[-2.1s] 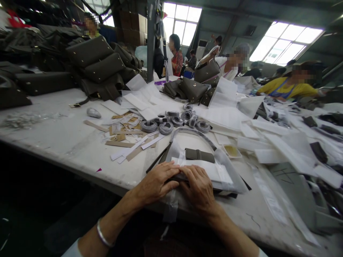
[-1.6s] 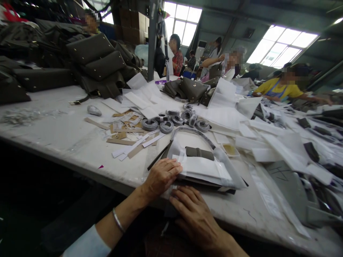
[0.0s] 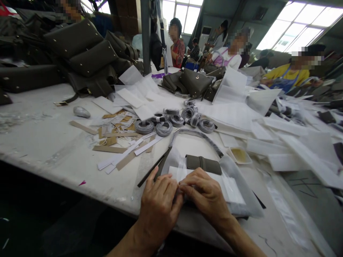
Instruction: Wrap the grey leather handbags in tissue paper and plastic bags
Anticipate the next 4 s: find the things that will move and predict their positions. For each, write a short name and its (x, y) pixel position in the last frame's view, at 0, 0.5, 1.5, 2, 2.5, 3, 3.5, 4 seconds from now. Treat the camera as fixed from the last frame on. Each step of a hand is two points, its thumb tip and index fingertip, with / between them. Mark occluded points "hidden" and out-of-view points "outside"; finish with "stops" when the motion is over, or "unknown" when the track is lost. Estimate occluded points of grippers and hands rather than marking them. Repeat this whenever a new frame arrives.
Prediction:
piece of clear tape: hidden hidden hidden hidden hidden hidden (250, 218) (174, 180)
left hand: (179, 189)/(181, 189) (172, 180)/(173, 183) (185, 204)/(190, 191) (182, 206)/(190, 190) (179, 204)/(190, 189) (182, 204)/(190, 191) (181, 204)/(190, 191) (178, 204)/(188, 189)
right hand: (182, 184)/(180, 188) (181, 177)/(180, 181) (209, 168)/(205, 168) outside outside unknown

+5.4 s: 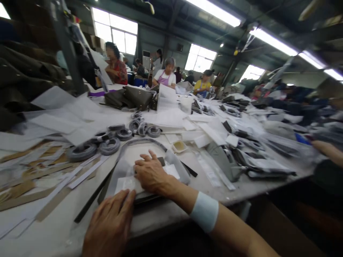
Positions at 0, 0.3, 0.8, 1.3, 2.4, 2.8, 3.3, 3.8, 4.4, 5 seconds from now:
grey handbag in white wrapping: (146, 180) (146, 180) (151, 179) (154, 182) (160, 195) stops
coiled grey strap in plastic: (109, 146) (109, 146) (109, 146) (109, 146) (109, 146) (140, 168) (136, 163) (133, 160) (107, 157) (107, 157)
white-backed cardboard strip: (88, 173) (88, 173) (88, 173) (88, 173) (88, 173) (88, 173) (88, 173) (101, 161) (116, 151) (104, 174)
left hand: (128, 209)/(136, 192) (129, 210)/(137, 192) (125, 197)/(131, 190) (108, 175)/(118, 169) (123, 157)/(125, 152) (128, 158)/(133, 151) (113, 164)/(116, 162) (108, 167)/(107, 169) (120, 154)/(119, 164) (112, 164)/(124, 172)
right hand: (136, 178)/(135, 176) (189, 171)/(188, 173) (136, 215)/(129, 204) (132, 199)/(127, 197) (159, 170)/(155, 165) (141, 159)/(138, 160) (140, 157)/(137, 154) (137, 157)/(134, 150) (120, 154)/(119, 151) (113, 165)/(121, 166)

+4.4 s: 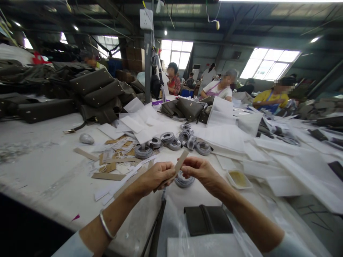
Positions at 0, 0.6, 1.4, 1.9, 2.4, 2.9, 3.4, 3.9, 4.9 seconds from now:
coiled grey strap in plastic: (184, 179) (184, 179) (184, 179) (184, 179) (186, 173) (185, 169) (182, 169) (181, 166) (180, 172)
white-backed cardboard strip: (178, 166) (167, 188) (173, 177) (198, 162) (192, 174) (195, 177) (186, 171) (183, 162) (178, 158)
left hand: (179, 168)/(175, 177) (173, 178)/(179, 189) (173, 180)/(178, 184) (157, 167)/(156, 157) (179, 171)/(179, 166) (177, 166)/(178, 164) (180, 165)/(181, 162) (184, 156)/(185, 164) (182, 164)/(176, 168)
right hand: (181, 170)/(176, 164) (175, 180)/(179, 182) (172, 182)/(173, 183) (198, 162)/(201, 164) (194, 179)/(193, 178) (195, 176)/(189, 178) (185, 167)/(183, 167) (185, 168)/(179, 163) (183, 169)/(182, 173)

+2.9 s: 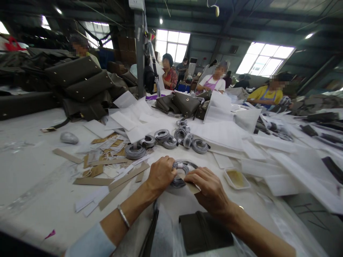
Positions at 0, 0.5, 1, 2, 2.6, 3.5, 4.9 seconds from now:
coiled grey strap in plastic: (180, 177) (177, 178) (175, 176) (175, 182) (174, 183) (175, 188) (180, 186)
white-backed cardboard strip: (192, 186) (182, 177) (179, 166) (172, 162) (177, 162) (177, 176) (179, 172)
left hand: (172, 168)/(173, 165) (175, 167)/(176, 163) (179, 156)/(180, 165) (177, 165)/(171, 169) (177, 163)/(171, 168) (178, 176)/(174, 174) (176, 171)/(168, 169)
right hand: (191, 181)/(185, 183) (180, 169)/(178, 169) (180, 171)/(174, 165) (178, 171)/(178, 176) (176, 168)/(181, 166) (179, 173)/(180, 177) outside

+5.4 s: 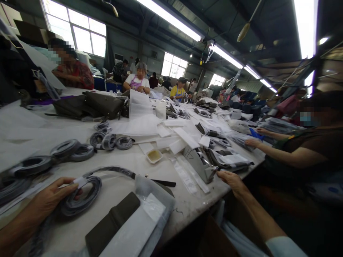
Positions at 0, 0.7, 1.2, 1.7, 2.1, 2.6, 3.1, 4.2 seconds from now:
coiled grey strap in plastic: (81, 196) (73, 204) (74, 204) (73, 207) (95, 197) stops
white-backed cardboard strip: (80, 182) (61, 195) (57, 195) (56, 195) (64, 194) (74, 192) stops
piece of clear tape: (214, 171) (105, 183) (79, 192) (78, 187) hidden hidden hidden hidden
left hand: (83, 182)/(78, 185) (76, 188)/(74, 187) (77, 188)/(75, 188) (76, 190)/(76, 188) (56, 192)/(64, 185) outside outside outside
right hand: (218, 170)/(218, 174) (110, 175)/(116, 179) (76, 189)/(83, 194) (81, 186)/(82, 182) (102, 182)/(90, 178) (100, 188)/(97, 178) (100, 216)/(94, 215) (101, 211)/(98, 212)

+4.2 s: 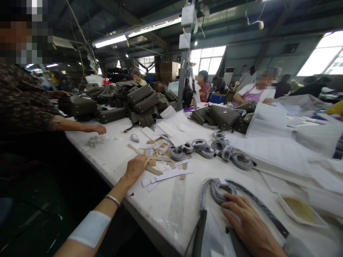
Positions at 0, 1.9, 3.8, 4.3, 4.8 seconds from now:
coiled grey strap in plastic: (223, 191) (235, 194) hidden hidden hidden
short brown cardboard piece: (148, 153) (211, 188) hidden hidden (203, 171)
left hand: (144, 159)/(146, 161) (203, 192)/(209, 188) (204, 173)/(204, 174) unknown
right hand: (225, 211)/(220, 208) (210, 203)/(217, 213) unknown

